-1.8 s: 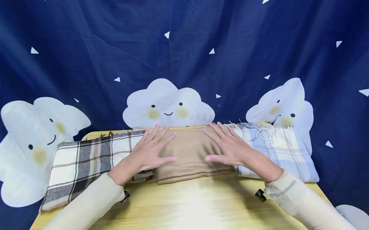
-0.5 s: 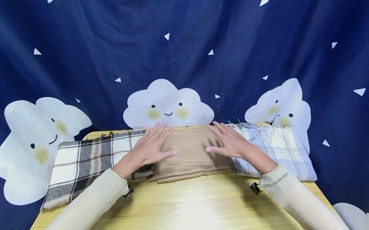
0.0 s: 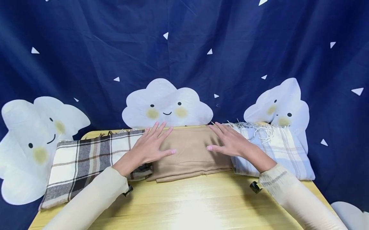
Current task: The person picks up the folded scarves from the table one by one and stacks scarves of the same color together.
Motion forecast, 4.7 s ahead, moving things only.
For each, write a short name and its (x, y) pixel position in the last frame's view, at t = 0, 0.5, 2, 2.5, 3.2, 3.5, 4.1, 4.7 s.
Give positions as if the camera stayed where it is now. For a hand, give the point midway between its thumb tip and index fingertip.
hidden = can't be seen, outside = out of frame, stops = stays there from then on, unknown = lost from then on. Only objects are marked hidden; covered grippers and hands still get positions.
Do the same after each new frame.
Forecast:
right hand: (208, 136) (208, 136) (211, 139) (211, 139) (212, 140) (212, 140) (215, 140) (219, 145)

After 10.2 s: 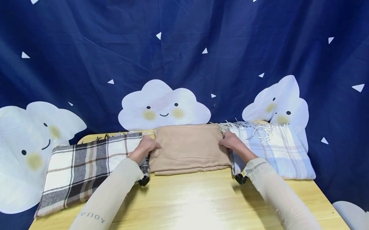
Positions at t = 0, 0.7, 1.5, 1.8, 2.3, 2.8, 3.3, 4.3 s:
left hand: (155, 146) (154, 146) (154, 145) (154, 145) (152, 146) (150, 147) (159, 141) (172, 153)
right hand: (222, 144) (222, 143) (221, 142) (220, 142) (221, 144) (224, 144) (219, 140) (203, 151)

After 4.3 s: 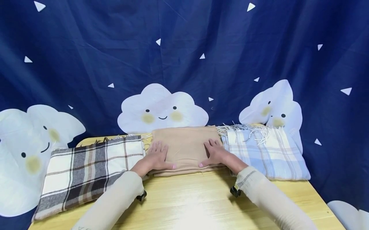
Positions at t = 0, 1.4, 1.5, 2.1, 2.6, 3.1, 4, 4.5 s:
left hand: (170, 155) (159, 153) (159, 152) (155, 150) (150, 151) (141, 152) (127, 153) (120, 156)
right hand: (201, 153) (206, 147) (205, 147) (198, 146) (193, 145) (187, 145) (175, 145) (166, 147)

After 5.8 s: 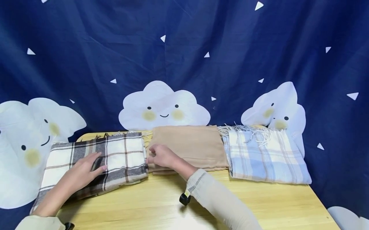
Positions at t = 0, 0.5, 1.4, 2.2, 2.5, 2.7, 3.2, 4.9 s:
left hand: (103, 160) (94, 162) (78, 165) (62, 166) (57, 168) (55, 171) (54, 174) (53, 181)
right hand: (145, 155) (140, 160) (138, 163) (137, 161) (137, 161) (137, 161) (135, 163) (133, 157)

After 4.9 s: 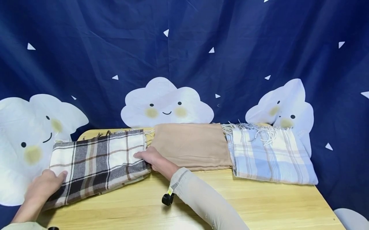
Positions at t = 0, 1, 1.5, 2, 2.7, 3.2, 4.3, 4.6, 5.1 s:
folded brown and white plaid scarf: (95, 166) (94, 166) (94, 165) (95, 164) (99, 159) (106, 155) (122, 146) (129, 144) (138, 142)
left hand: (55, 179) (52, 177) (53, 175) (51, 164) (52, 157) (58, 153) (77, 142) (84, 138) (95, 135)
right hand: (135, 156) (134, 154) (137, 149) (135, 147) (142, 141) (148, 138) (163, 133) (168, 133) (175, 132)

